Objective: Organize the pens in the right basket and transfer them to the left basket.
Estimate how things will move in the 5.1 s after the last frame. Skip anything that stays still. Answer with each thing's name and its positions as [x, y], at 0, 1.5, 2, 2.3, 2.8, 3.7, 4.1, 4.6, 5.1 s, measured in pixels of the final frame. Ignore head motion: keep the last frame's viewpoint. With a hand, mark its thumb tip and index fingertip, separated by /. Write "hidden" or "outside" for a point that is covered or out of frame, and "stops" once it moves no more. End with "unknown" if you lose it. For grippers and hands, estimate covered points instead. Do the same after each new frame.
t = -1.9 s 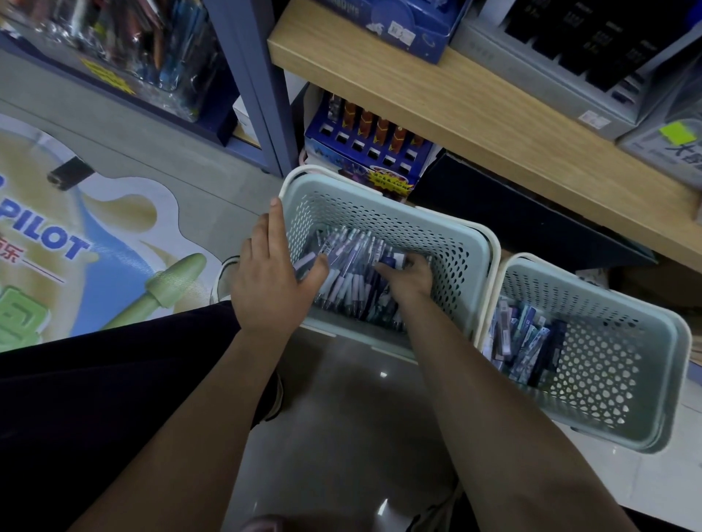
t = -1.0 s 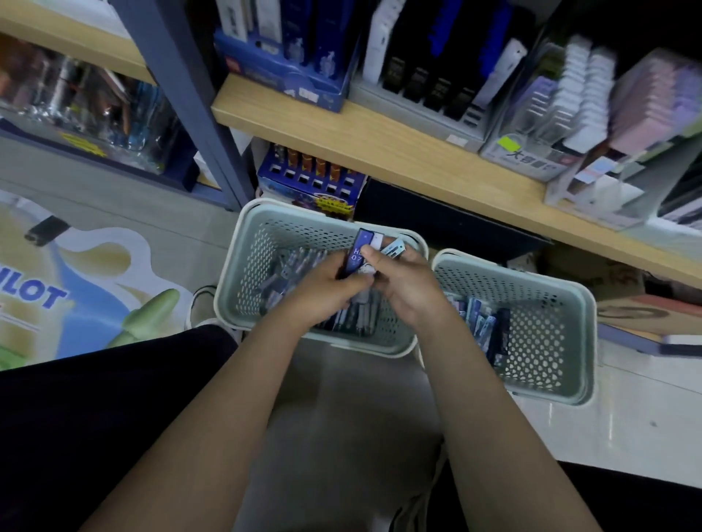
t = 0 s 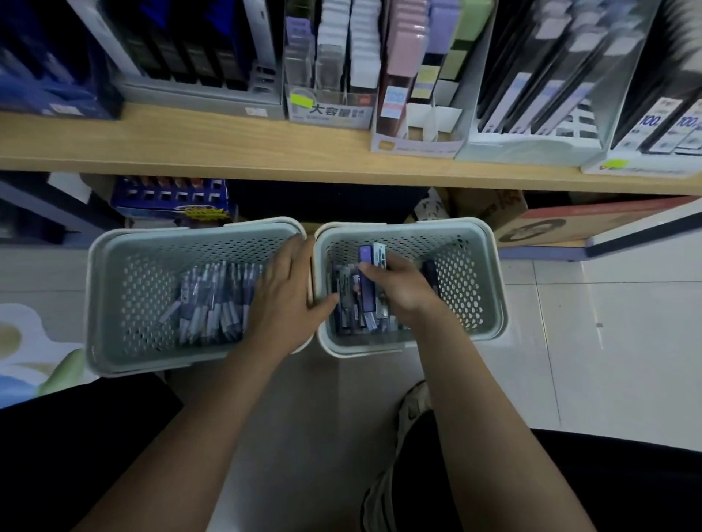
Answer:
bunch of teal and white refill cases: hidden hidden hidden hidden hidden hidden [260, 295] [241, 306] [240, 284]
bunch of white and clear pens: hidden hidden hidden hidden hidden hidden [268, 289] [251, 290] [260, 272]
left hand: [334, 292]/[308, 237] [153, 309]/[97, 285] [150, 304]/[88, 281] [145, 302]/[89, 280] [147, 301]/[91, 281] [143, 300]/[83, 278] [143, 300]/[86, 278] [145, 302]/[85, 279] [226, 259]/[242, 270]
right hand: [362, 264]/[356, 264] [236, 289]/[279, 284] [234, 300]/[280, 277] [233, 297]/[277, 291] [238, 296]/[282, 287] [232, 301]/[282, 287] [230, 296]/[283, 286] [210, 299]/[263, 285] [218, 279]/[230, 274]

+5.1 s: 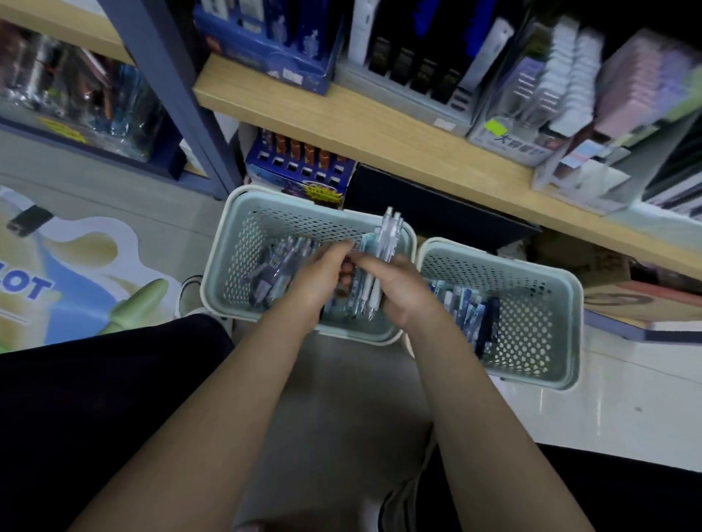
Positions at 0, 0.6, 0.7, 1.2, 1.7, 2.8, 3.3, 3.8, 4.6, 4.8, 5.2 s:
bunch of teal and white refill cases: [358, 269] [356, 278] [350, 277] [312, 264] [303, 262] [260, 252] [371, 251] [482, 285] [451, 299] [455, 298] hidden
bunch of white and clear pens: [380, 263] [383, 272] [381, 272] [369, 263] [353, 253] [292, 267] hidden hidden hidden hidden hidden
left hand: [353, 243]/[363, 257] [372, 256]/[380, 267] [375, 255]/[359, 256] [332, 244]/[333, 248] [321, 238]/[307, 235] [271, 248]/[276, 249] [385, 274]/[380, 277] [471, 288]/[469, 295] [439, 320]/[418, 259] [436, 318]/[419, 258] [348, 301]/[331, 257]
right hand: [345, 258]/[347, 257] [369, 257]/[365, 276] [367, 256]/[358, 267] [345, 244]/[333, 257] [321, 248]/[323, 256] [291, 255]/[282, 262] [361, 242]/[349, 258] [479, 265]/[449, 272] [438, 293]/[450, 289] [444, 291]/[458, 290] [443, 268]/[446, 264]

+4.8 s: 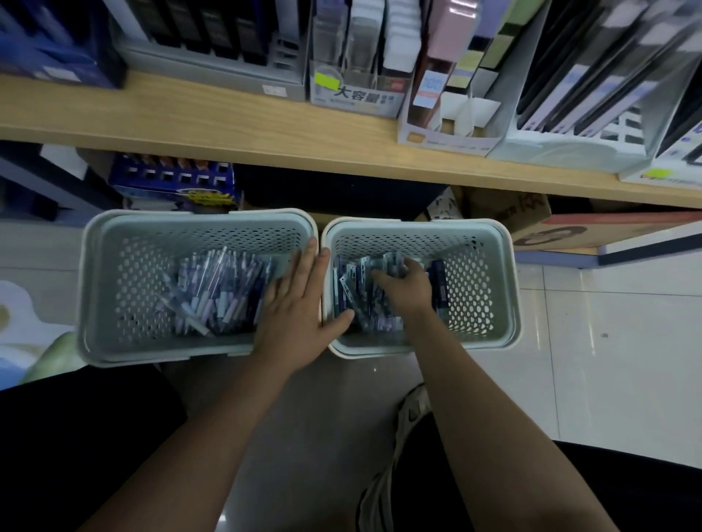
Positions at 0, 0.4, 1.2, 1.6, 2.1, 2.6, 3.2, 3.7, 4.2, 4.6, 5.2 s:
bunch of clear and lilac pens: hidden hidden hidden hidden hidden [238, 287] [231, 286] [221, 272] [198, 280] [223, 278] [225, 278]
bunch of blue refill cases: hidden hidden hidden hidden [255, 291] [257, 289] [251, 286] [248, 274] [236, 274] [253, 274] [265, 265]
left hand: [351, 308]/[322, 246] [242, 316]/[223, 269] [184, 313]/[105, 281] [182, 311]/[105, 279] [179, 309]/[105, 279] [178, 307]/[106, 277] [178, 308]/[110, 278] [221, 264]/[228, 264] [202, 255]/[247, 254] [230, 256]/[255, 260] [251, 263]/[255, 260]
right hand: [372, 271]/[390, 265] [339, 254]/[342, 248] [214, 287]/[283, 267] [219, 293]/[261, 291] [226, 296]/[259, 289] [214, 294]/[268, 280] [222, 293]/[240, 290] [207, 294]/[212, 286] [199, 278]/[212, 278] [231, 260]/[233, 285] [241, 252]/[252, 276]

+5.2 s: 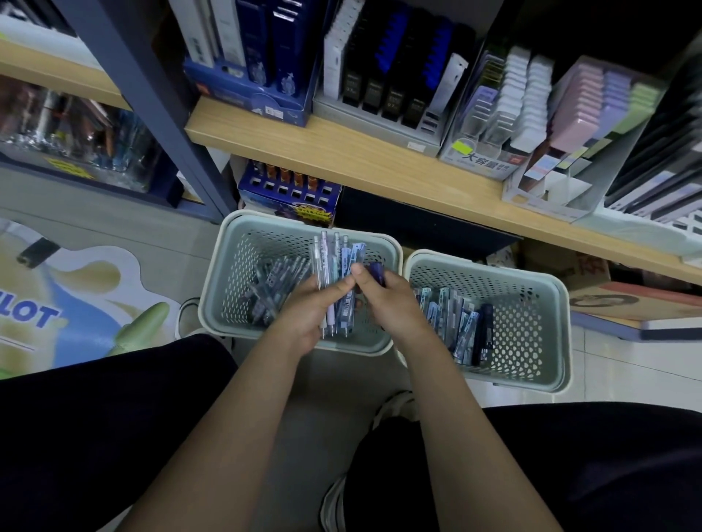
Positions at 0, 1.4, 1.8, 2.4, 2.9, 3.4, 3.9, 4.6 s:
bunch of clear and lilac pens: [331, 281] [322, 285] [322, 285] [323, 284] [368, 288] [376, 290] [375, 287] [319, 265]
bunch of blue refill cases: [371, 276] [385, 281] [372, 281] [368, 279] [450, 290] [436, 309] hidden hidden
left hand: [363, 272]/[351, 271] [346, 278]/[339, 280] [339, 272]/[357, 274] [349, 285]/[341, 287] [382, 293]/[383, 292] [385, 288]/[389, 290] [376, 284]/[384, 285] [333, 282]/[333, 274]
right hand: [355, 262]/[357, 283] [363, 273]/[366, 283] [337, 278]/[347, 284] [349, 273]/[350, 281] [423, 290]/[432, 296] [425, 306]/[432, 305] [366, 269]/[360, 283] [308, 256]/[298, 261]

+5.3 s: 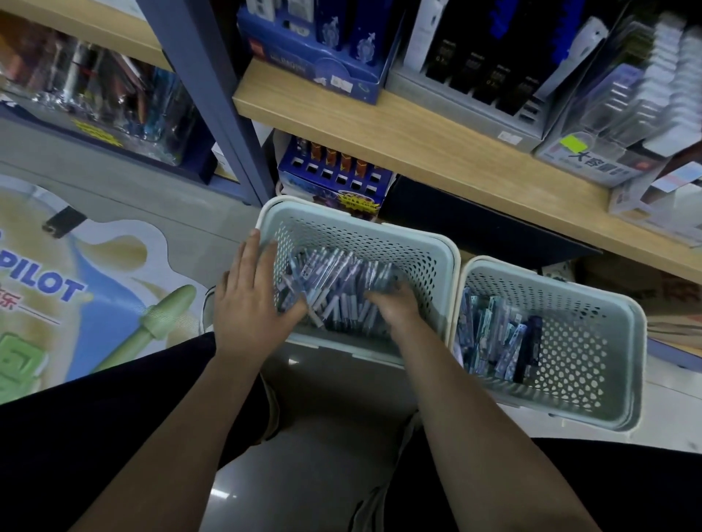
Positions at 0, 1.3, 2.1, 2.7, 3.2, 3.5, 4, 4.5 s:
bunch of white and lavender pens: hidden hidden hidden [341, 296] [353, 285] [362, 286] [393, 289] [410, 290]
bunch of purple and pale blue refill cases: hidden hidden hidden hidden hidden [351, 302] [366, 292] [369, 296]
left hand: [302, 294]/[271, 249] [297, 290]/[271, 246] [296, 288]/[270, 245] [297, 287]/[271, 245] [298, 286]/[272, 245] [298, 281]/[278, 252] [382, 274]/[389, 265] [392, 278]/[386, 269]
right hand: [367, 296]/[379, 282] [319, 279]/[345, 278] [307, 285]/[328, 283] [307, 285]/[330, 287] [319, 278]/[355, 274] [327, 277]/[361, 270] [369, 295]/[366, 280] [389, 288]/[388, 283]

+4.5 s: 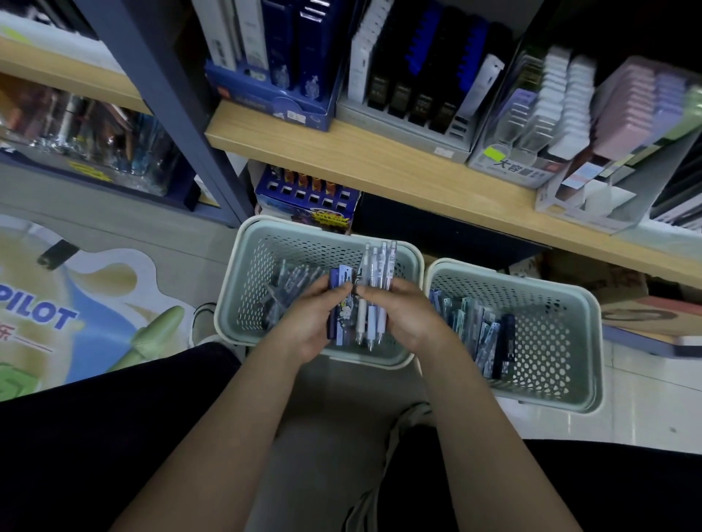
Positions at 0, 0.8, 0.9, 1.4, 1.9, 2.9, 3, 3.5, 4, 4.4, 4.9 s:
bunch of white and lavender pens: [376, 292] [366, 287] [365, 288] [344, 298] hidden hidden hidden hidden hidden hidden hidden
bunch of purple and pale blue refill cases: [340, 301] [323, 293] [317, 292] [299, 288] [347, 294] [482, 313] [487, 317] [475, 324] [476, 325] hidden hidden
left hand: [358, 282]/[355, 276] [337, 288]/[339, 280] [330, 287]/[328, 279] [310, 286]/[313, 279] [357, 284]/[364, 280] [468, 306]/[468, 311] [474, 314]/[470, 316] [436, 331]/[427, 275] [434, 326]/[429, 276] [295, 292]/[260, 249] [274, 298]/[238, 253]
right hand: [357, 292]/[356, 287] [341, 282]/[352, 284] [341, 283]/[351, 286] [318, 290]/[337, 288] [365, 268]/[354, 280] [475, 306]/[466, 299] [478, 311]/[471, 304] [463, 325]/[461, 321] [466, 308]/[473, 305] [356, 285]/[358, 284] [319, 293]/[348, 292]

